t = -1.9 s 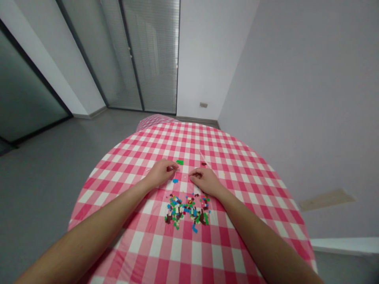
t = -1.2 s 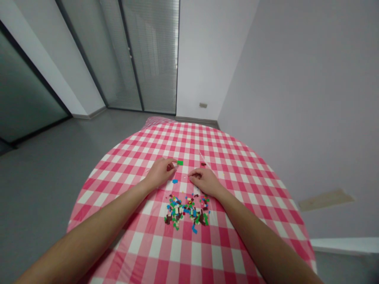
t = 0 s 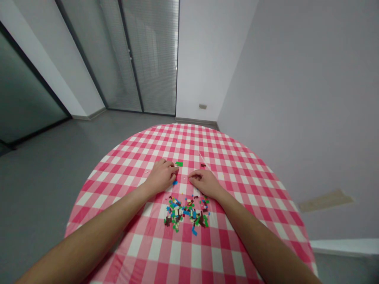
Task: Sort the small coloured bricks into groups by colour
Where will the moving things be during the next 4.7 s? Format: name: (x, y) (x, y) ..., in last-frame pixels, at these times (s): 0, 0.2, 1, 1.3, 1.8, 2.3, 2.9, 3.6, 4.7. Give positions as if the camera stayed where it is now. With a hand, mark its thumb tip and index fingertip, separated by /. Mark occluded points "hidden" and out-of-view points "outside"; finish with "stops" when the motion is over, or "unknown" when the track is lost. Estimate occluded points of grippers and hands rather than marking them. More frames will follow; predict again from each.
small blue brick: hidden hidden (197, 188) (197, 188) (197, 188) (195, 188) (190, 189) (183, 180) (171, 183)
left hand: (174, 173)/(178, 173) (175, 173)/(178, 172) (175, 173)/(179, 172) (171, 179)/(180, 183) (158, 170)/(163, 175) (162, 173)/(167, 178) (164, 175)/(171, 181) (181, 182)/(185, 182) (165, 182)/(172, 184)
right hand: (191, 180)/(187, 179) (192, 179)/(187, 179) (192, 179)/(188, 178) (198, 183)/(192, 184) (202, 188)/(197, 190) (199, 189)/(194, 191) (195, 190)/(191, 193) (184, 181)/(184, 185) (185, 181)/(184, 183)

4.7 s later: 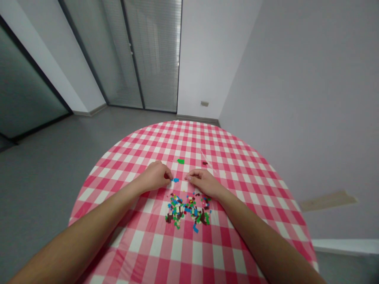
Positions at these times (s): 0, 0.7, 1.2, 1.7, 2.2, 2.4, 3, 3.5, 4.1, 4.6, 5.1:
small blue brick: hidden (186, 196) (183, 187) (182, 186) (180, 183) stops
left hand: (167, 179)/(173, 181) (168, 182)/(169, 188) (170, 181)/(171, 184) (169, 181)/(173, 185) (170, 180)/(172, 183) (168, 181)/(171, 185) stops
right hand: (187, 178)/(185, 181) (189, 198)/(189, 202) (187, 188)/(184, 190) (185, 187)/(183, 189) (181, 183)/(181, 185) (181, 183)/(182, 184) (182, 183)/(181, 184) (180, 182)/(181, 184) (182, 183)/(183, 187) stops

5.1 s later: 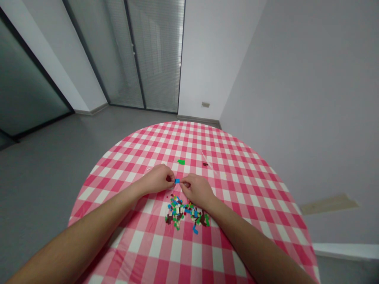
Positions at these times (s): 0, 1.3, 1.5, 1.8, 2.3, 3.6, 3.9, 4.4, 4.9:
small reddish-brown brick: hidden (202, 197) (197, 196) (197, 196) (209, 167) (207, 165) (207, 165) (207, 165) hidden
small dark brown brick: hidden hidden hidden hidden (211, 191) (211, 191) (209, 188) (206, 174) (206, 172)
left hand: (171, 183)/(172, 188) (165, 174)/(166, 178) (166, 172)/(166, 177) (165, 170)/(165, 173) stops
right hand: (182, 185)/(183, 188) (207, 197)/(204, 197) (204, 195)/(202, 197) (201, 194)/(199, 198) (212, 169)/(209, 169) (218, 191)/(215, 191) (214, 189)/(213, 192) (209, 171)/(207, 175) (206, 170)/(206, 176)

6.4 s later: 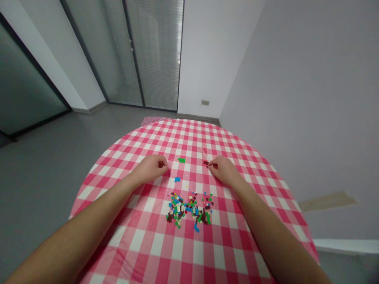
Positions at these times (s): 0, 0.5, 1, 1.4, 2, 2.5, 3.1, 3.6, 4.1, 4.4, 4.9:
small dark red brick: (173, 194) (173, 194) (173, 194) (173, 194) (173, 194) (173, 194) (177, 189) (182, 180) (208, 165) (207, 165) (206, 164)
left hand: (164, 168)/(165, 170) (165, 168)/(165, 170) (165, 168)/(165, 170) (165, 168)/(164, 170) (164, 172)/(164, 175) (165, 196)/(168, 197) (171, 194)/(172, 199) (182, 180)/(181, 185) (176, 164)/(175, 172) stops
right hand: (211, 166)/(208, 169) (205, 166)/(203, 167) (205, 164)/(203, 166) (206, 163)/(203, 162) (204, 165)/(201, 164) (201, 181)/(197, 184) (197, 184)/(194, 188) (184, 184)/(183, 183) (210, 167)/(208, 170) (208, 166)/(207, 168) (208, 165)/(207, 168)

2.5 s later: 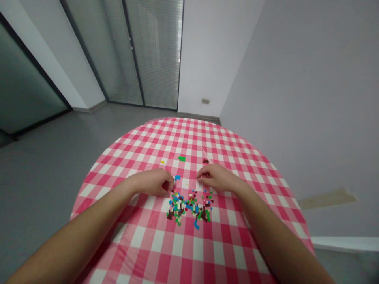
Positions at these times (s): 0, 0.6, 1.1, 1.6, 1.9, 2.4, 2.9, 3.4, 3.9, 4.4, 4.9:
small dark red brick: (173, 192) (178, 187) (182, 178) (208, 164) (207, 164) (206, 162) (206, 161) (205, 162) (205, 162) hidden hidden
left hand: (166, 194)/(169, 195) (172, 192)/(172, 197) (182, 178)/(181, 183) (176, 162)/(175, 170) (177, 162)/(174, 172) (177, 162)/(173, 172) (176, 162)/(172, 171) (176, 162)/(173, 170) (175, 162)/(173, 171) (167, 188)/(168, 192) (166, 190)/(165, 195)
right hand: (201, 179)/(197, 182) (197, 183)/(194, 186) (184, 182)/(183, 181) (210, 166)/(208, 168) (208, 165)/(207, 167) (208, 164)/(207, 167) (207, 163)/(207, 166) (205, 163)/(204, 163) (206, 163)/(204, 165) (205, 164)/(203, 166) (201, 170)/(199, 172)

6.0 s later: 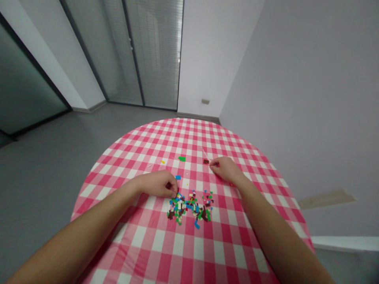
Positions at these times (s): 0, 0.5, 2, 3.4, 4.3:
small blue brick: (178, 193) (178, 193) (178, 194) (175, 177) (176, 177)
small blue brick: hidden hidden hidden (191, 180) (180, 178)
left hand: (173, 196)/(174, 199) (173, 196)/(174, 199) (171, 195)/(173, 199) (171, 181)/(173, 182) (171, 179)/(174, 182)
right hand: (214, 167)/(210, 169) (211, 165)/(210, 167) (212, 170)/(211, 173) (195, 181)/(193, 183) (182, 180)/(183, 181)

